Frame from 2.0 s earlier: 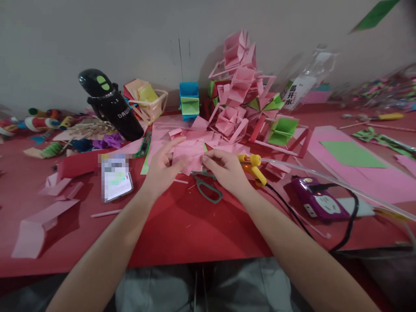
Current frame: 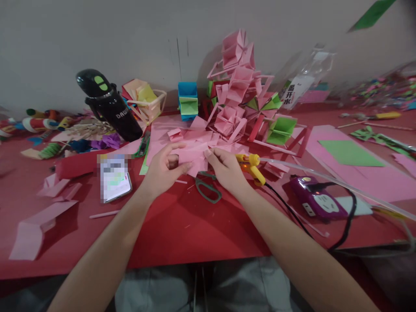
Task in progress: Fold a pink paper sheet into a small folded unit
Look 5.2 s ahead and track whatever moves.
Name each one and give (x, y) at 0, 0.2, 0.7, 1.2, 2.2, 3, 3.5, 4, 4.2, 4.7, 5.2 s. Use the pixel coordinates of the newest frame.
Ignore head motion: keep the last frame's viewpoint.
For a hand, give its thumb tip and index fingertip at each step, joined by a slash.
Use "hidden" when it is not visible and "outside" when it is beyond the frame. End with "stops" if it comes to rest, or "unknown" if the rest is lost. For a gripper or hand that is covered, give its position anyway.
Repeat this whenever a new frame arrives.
partly folded pink paper sheet: (194, 158) (193, 157) (194, 156) (197, 152) (199, 153) (193, 149) (192, 149) (199, 160) (198, 161) stops
left hand: (193, 165)/(188, 148) (193, 165)/(187, 148) (193, 166)/(187, 147) (191, 162)/(184, 143) (202, 167)/(195, 165) (195, 160)/(190, 164) (191, 160)/(179, 168) (194, 172)/(193, 148) (194, 173)/(193, 141) (194, 164)/(194, 160) (191, 163)/(184, 156)
right hand: (204, 150)/(211, 164) (196, 157)/(206, 166) (203, 151)/(210, 167) (206, 148)/(213, 162) (209, 147)/(217, 164) (194, 159)/(208, 172) (195, 161)/(205, 173) (207, 150)/(208, 140) (208, 150)/(207, 146) (209, 153)/(208, 153) (207, 153)/(204, 154)

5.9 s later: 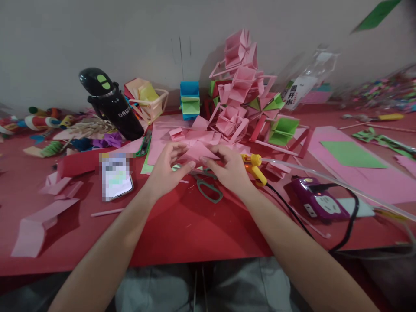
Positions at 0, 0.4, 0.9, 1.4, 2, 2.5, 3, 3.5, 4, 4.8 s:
left hand: (193, 164)/(186, 149) (182, 148)/(185, 148) (185, 153)/(181, 146) (189, 161)/(194, 152) (185, 157)/(189, 150) (189, 161)/(190, 158) (189, 164)/(191, 161) (191, 168)/(195, 164) (192, 170)/(195, 166) (192, 163)/(189, 158)
right hand: (203, 158)/(206, 159) (211, 168)/(209, 164) (200, 162)/(201, 163) (200, 166)/(189, 158) (201, 164)/(194, 163) (200, 164)/(196, 163) (201, 165)/(194, 164) (200, 165)/(195, 163) stops

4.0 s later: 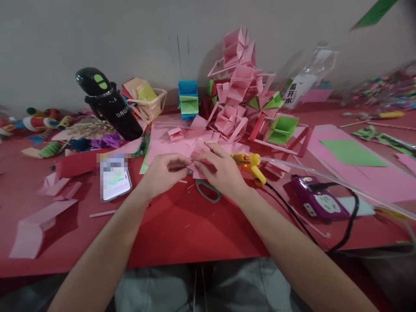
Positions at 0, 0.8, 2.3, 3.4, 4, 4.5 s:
left hand: (191, 170)/(193, 165) (190, 163)/(187, 158) (187, 164)/(182, 159) (193, 172)/(189, 165) stops
right hand: (199, 162)/(195, 162) (199, 164)/(195, 166) (200, 169)/(194, 174) (196, 170)/(193, 169) (196, 169)/(194, 166) (196, 168)/(193, 148)

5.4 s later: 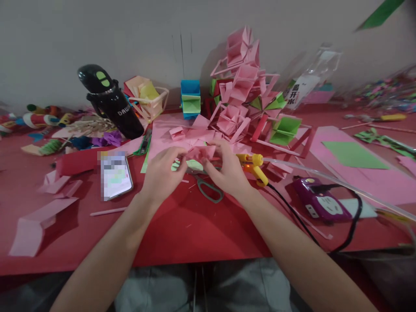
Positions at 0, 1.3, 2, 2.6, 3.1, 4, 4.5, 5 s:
left hand: (182, 158)/(187, 155) (183, 157)/(185, 153) (185, 157)/(179, 149) (187, 158)/(180, 150) (188, 159)/(181, 151) (194, 162)/(187, 154) (200, 162)/(196, 164) (196, 162)/(191, 165)
right hand: (203, 163)/(206, 145) (202, 162)/(202, 149) (203, 152)/(206, 160) (212, 145)/(220, 160) (206, 150)/(208, 156) (205, 151)/(209, 161) (202, 153)/(206, 163) (205, 151)/(213, 163)

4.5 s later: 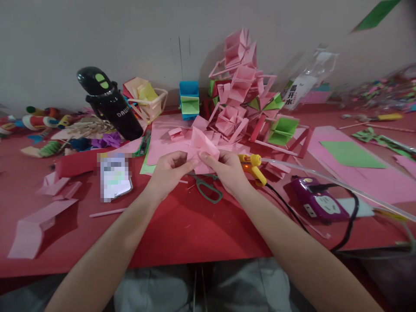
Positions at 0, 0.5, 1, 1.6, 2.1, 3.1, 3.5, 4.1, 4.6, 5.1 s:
partly folded pink paper sheet: (202, 151) (199, 152) (197, 151) (194, 149) (197, 150) (190, 155) (196, 159) stops
left hand: (198, 163)/(195, 165) (195, 162)/(190, 166) (192, 161)/(186, 167) (188, 158)/(184, 162) (188, 158)/(185, 162) (189, 163)/(186, 145) (191, 159)/(193, 151) (194, 161)/(195, 153) (184, 158)/(185, 149) (185, 159)/(188, 152)
right hand: (201, 154)/(205, 164) (204, 152)/(211, 164) (202, 156)/(208, 166) (208, 151)/(205, 162) (205, 156)/(203, 155) (196, 165)/(198, 165) (198, 160)/(204, 164) (198, 161)/(203, 163) (195, 171)/(191, 160) (203, 164)/(190, 161)

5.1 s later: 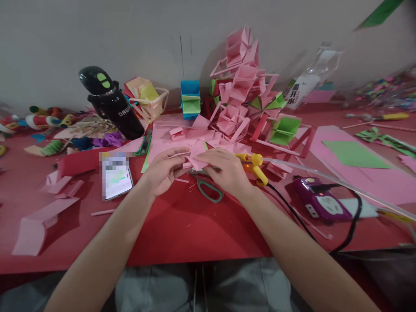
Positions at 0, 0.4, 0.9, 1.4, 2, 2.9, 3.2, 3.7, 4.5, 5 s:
partly folded pink paper sheet: (197, 156) (197, 157) (196, 156) (198, 160) (195, 155) (195, 154) (193, 147) (199, 149) (195, 147) (198, 150)
left hand: (187, 159)/(189, 151) (188, 157)/(189, 153) (190, 163)/(187, 163) (192, 167)/(188, 168) (186, 161)/(182, 163) (184, 160)/(181, 161) (178, 153)/(181, 153) (186, 160)/(192, 158) (185, 157)/(175, 153) (188, 158)/(179, 155)
right hand: (204, 164)/(191, 160) (203, 157)/(201, 156) (201, 159)/(200, 154) (204, 153)/(204, 160) (201, 160)/(204, 150) (206, 153)/(207, 157) (212, 145)/(210, 148) (207, 152)/(214, 146) (200, 158)/(205, 166) (199, 157)/(203, 160)

